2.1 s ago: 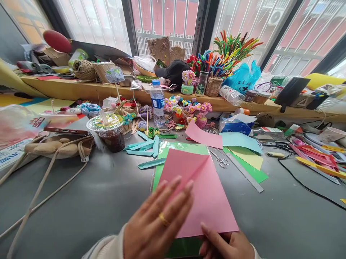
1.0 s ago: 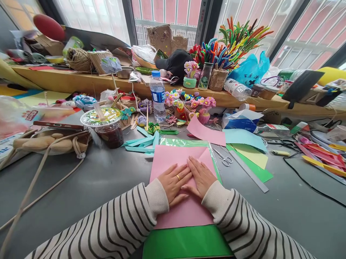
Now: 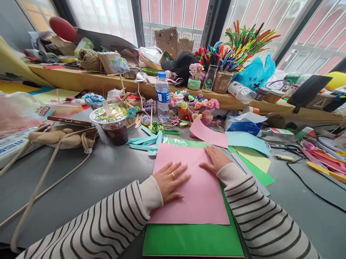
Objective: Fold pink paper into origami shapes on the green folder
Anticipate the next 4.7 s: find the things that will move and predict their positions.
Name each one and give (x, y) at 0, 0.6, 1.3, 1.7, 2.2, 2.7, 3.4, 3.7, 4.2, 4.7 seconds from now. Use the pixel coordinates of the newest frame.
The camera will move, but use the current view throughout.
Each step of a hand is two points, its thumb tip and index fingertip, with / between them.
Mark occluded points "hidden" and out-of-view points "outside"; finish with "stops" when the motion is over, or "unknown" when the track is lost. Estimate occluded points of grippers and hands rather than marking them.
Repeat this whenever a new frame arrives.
square pink paper sheet with a diagonal crease: (188, 182) (187, 180) (185, 177) (184, 179) (186, 180) (186, 181) (194, 192) (214, 215) (197, 188) (193, 196)
left hand: (184, 198)/(191, 178) (184, 228)/(197, 190) (180, 194)/(188, 185) (174, 214)/(187, 203) (173, 200)/(180, 184) (171, 199)/(178, 188) (169, 212)/(185, 200) (186, 226)/(205, 226) (174, 150)/(174, 142) (183, 155)/(185, 157)
right hand: (198, 165)/(204, 148) (203, 149)/(203, 149) (214, 182)/(205, 179) (214, 193)/(204, 189) (215, 198)/(205, 193) (213, 200)/(205, 192) (224, 198)/(215, 186) (208, 192)/(192, 176) (193, 160)/(192, 157) (194, 160)/(193, 161)

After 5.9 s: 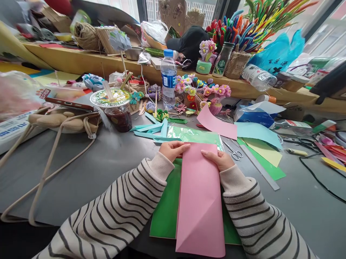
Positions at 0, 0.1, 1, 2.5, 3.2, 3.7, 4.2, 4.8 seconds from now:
square pink paper sheet with a diagonal crease: (201, 196) (200, 196) (206, 188) (207, 173) (204, 170) (200, 161) (198, 152) (194, 146)
left hand: (193, 145)/(190, 146) (193, 145)/(190, 146) (196, 158)/(194, 158) (194, 149)/(190, 152) (192, 149)/(188, 152) (188, 143)/(184, 146) (183, 139)/(180, 141) (178, 135)/(175, 137)
right hand: (202, 151)/(201, 152) (202, 151)/(200, 152) (208, 149)/(208, 152) (207, 156)/(206, 153) (209, 156)/(208, 154) (211, 156)/(211, 157) (211, 158)/(214, 159) (211, 161)/(214, 163)

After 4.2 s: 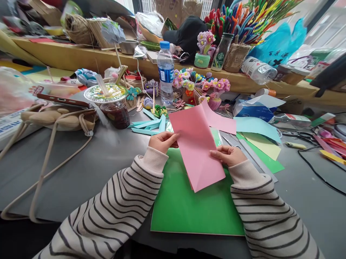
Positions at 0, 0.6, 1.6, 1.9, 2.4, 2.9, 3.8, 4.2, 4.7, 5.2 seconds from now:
square pink paper sheet with a diagonal crease: (197, 147) (192, 142) (196, 187) (196, 189) (197, 190) (197, 189) (196, 176) (198, 175) (198, 178) (197, 180)
left hand: (181, 134)/(178, 137) (176, 130)/(174, 133) (191, 160)/(186, 162) (189, 161)/(182, 156) (189, 162)/(183, 148) (192, 160)/(191, 148) (189, 151)/(185, 147) (190, 151)/(186, 147) (194, 141)/(191, 144) (194, 140)/(192, 140)
right hand: (210, 153)/(212, 154) (210, 156)/(213, 157) (194, 173)/(194, 150) (192, 180)/(191, 152) (193, 179)/(189, 153) (202, 147)/(201, 139) (207, 138)/(206, 136) (207, 141)/(206, 140) (205, 142)/(206, 141) (203, 143)/(205, 142)

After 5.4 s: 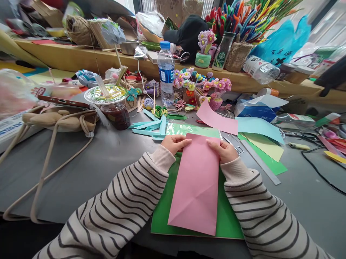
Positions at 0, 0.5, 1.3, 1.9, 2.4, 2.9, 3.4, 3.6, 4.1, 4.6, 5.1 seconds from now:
right hand: (207, 141)/(206, 144) (206, 142)/(205, 143) (203, 143)/(197, 135) (201, 145)/(193, 137) (200, 145)/(193, 137) (199, 146)/(193, 137) (200, 145)/(194, 136) (205, 141)/(205, 132) (208, 141)/(209, 141) (210, 140)/(213, 140) (212, 137)/(211, 140)

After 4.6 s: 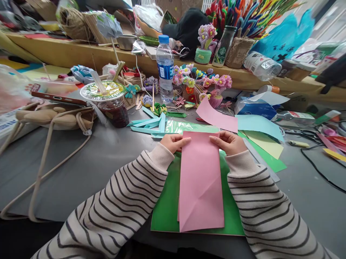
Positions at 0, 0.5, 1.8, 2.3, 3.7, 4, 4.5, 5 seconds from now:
square pink paper sheet with a diagonal crease: (201, 178) (200, 177) (205, 162) (202, 147) (201, 129) (204, 125) (198, 140) (195, 145)
left hand: (194, 139)/(192, 141) (192, 139)/(191, 137) (195, 147)/(192, 148) (189, 137)/(187, 138) (187, 141)/(179, 132) (194, 158)/(193, 155) (185, 165)/(183, 164) (182, 167)/(179, 166)
right hand: (210, 138)/(213, 138) (212, 135)/(210, 137) (220, 130)/(220, 131) (209, 142)/(206, 141) (212, 150)/(213, 153) (215, 146)/(216, 149) (220, 152)/(219, 149) (206, 178)/(201, 167)

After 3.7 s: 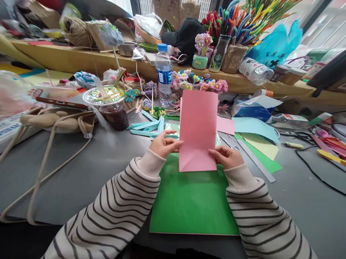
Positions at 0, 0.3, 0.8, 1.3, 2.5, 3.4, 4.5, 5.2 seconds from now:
square pink paper sheet with a diagonal crease: (198, 132) (201, 127) (196, 142) (193, 147) (192, 146) (193, 150) (195, 154) (204, 170)
left hand: (185, 143)/(178, 135) (192, 159)/(191, 157) (184, 166)/(181, 166) (180, 169)/(178, 168) (200, 217)/(204, 176) (201, 215)/(206, 180) (202, 200)/(198, 168) (191, 139)/(189, 135)
right hand: (209, 151)/(211, 154) (212, 148)/(213, 151) (217, 153)/(216, 151) (204, 179)/(199, 169) (211, 174)/(202, 167) (213, 145)/(206, 140) (213, 138)/(215, 131) (211, 144)/(210, 138)

